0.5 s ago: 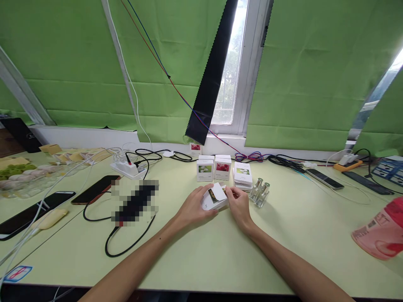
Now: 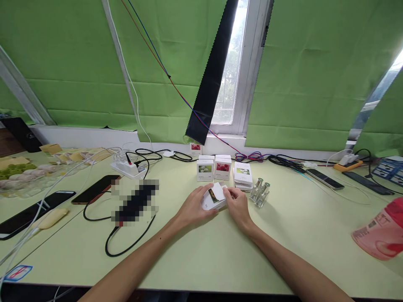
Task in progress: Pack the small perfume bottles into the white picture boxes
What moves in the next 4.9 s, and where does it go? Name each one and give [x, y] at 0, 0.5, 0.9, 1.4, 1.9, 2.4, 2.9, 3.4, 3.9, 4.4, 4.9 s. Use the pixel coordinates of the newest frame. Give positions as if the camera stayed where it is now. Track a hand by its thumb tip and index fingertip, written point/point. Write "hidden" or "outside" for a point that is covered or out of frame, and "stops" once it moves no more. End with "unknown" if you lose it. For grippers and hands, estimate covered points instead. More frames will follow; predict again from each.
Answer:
left hand: [216, 210]/[216, 185] [216, 211]/[216, 185] [217, 210]/[215, 184] [217, 209]/[214, 184] [218, 209]/[213, 182] [218, 205]/[211, 182] [218, 204]/[210, 182] [216, 204]/[211, 182] [219, 206]/[210, 180] [220, 203]/[207, 178] [219, 202]/[207, 178]
right hand: [224, 187]/[222, 196] [224, 187]/[223, 199] [224, 188]/[219, 194] [224, 189]/[219, 188] [226, 188]/[223, 182] [223, 189]/[235, 173] [213, 196]/[229, 173] [214, 200]/[227, 173] [216, 199]/[228, 172] [218, 194]/[229, 171] [220, 193]/[228, 172]

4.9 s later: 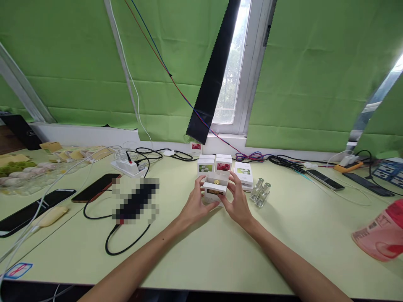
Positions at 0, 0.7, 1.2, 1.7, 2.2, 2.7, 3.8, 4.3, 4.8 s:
left hand: [219, 202]/[207, 177] [216, 199]/[213, 177] [214, 197]/[208, 179] [214, 197]/[208, 177] [214, 197]/[208, 174] [214, 197]/[210, 176] [213, 199]/[217, 183] stops
right hand: [220, 193]/[228, 172] [223, 194]/[225, 178] [225, 193]/[227, 178] [226, 193]/[226, 179] [226, 193]/[227, 179] [227, 192]/[226, 175] [227, 193]/[222, 183] stops

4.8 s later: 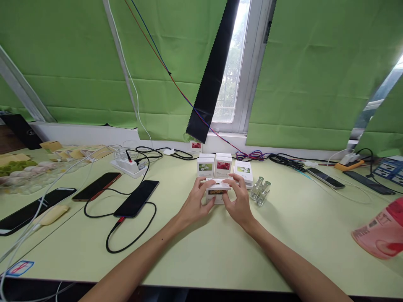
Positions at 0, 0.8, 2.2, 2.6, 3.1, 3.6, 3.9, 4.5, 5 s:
left hand: [212, 198]/[217, 184] [212, 196]/[216, 184] [212, 189]/[213, 182] [210, 187]/[210, 177] [211, 188]/[208, 177] [213, 192]/[212, 186] [212, 192]/[214, 187] [217, 191]/[216, 176] [218, 191]/[215, 181]
right hand: [227, 192]/[222, 184] [227, 191]/[222, 184] [226, 192]/[224, 180] [226, 190]/[226, 179] [228, 187]/[229, 174] [226, 186]/[229, 172] [220, 191]/[225, 172] [217, 194]/[221, 171] [221, 193]/[217, 174]

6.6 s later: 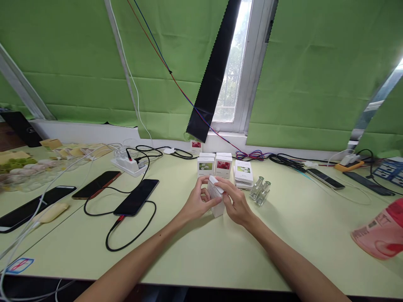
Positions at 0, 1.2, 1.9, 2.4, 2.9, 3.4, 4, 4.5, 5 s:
right hand: [225, 193]/[213, 184] [224, 194]/[212, 184] [225, 194]/[211, 184] [225, 196]/[211, 186] [219, 196]/[211, 187] stops

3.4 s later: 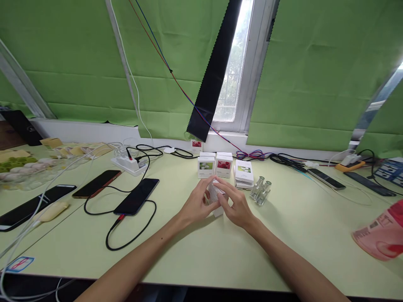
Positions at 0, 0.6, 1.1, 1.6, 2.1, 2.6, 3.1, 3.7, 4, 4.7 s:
white box with brown picture: [215, 195] [215, 195] [215, 195] [215, 195] [215, 195] [215, 194] [215, 193] [215, 190] [215, 188] [214, 185]
left hand: [221, 199]/[218, 177] [219, 202]/[217, 176] [219, 202]/[216, 176] [219, 201]/[216, 176] [219, 201]/[216, 176] [219, 200]/[215, 177] [219, 199]/[218, 179] [214, 193]/[218, 182] [219, 198]/[217, 184] [217, 194]/[216, 180]
right hand: [220, 195]/[212, 184] [217, 197]/[211, 183] [217, 196]/[210, 183] [217, 196]/[210, 183] [217, 196]/[210, 184] [216, 197]/[210, 189] [217, 194]/[213, 192] [217, 193]/[214, 182] [219, 192]/[215, 183] [222, 189]/[218, 181]

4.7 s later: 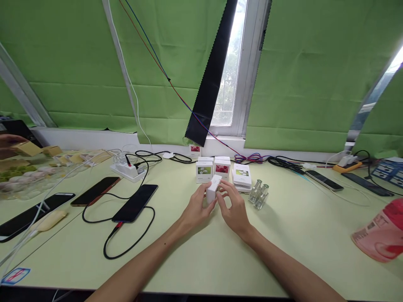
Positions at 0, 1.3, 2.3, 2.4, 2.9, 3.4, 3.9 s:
white box with brown picture: [213, 190] [221, 181] [223, 173] stops
left hand: [216, 199]/[215, 184] [214, 196]/[216, 172] [215, 184]/[217, 163] [215, 184]/[217, 163] [215, 184]/[216, 163] [217, 191]/[223, 171] [231, 188]/[237, 176]
right hand: [220, 194]/[216, 186] [214, 200]/[210, 203] [212, 202]/[209, 207] stops

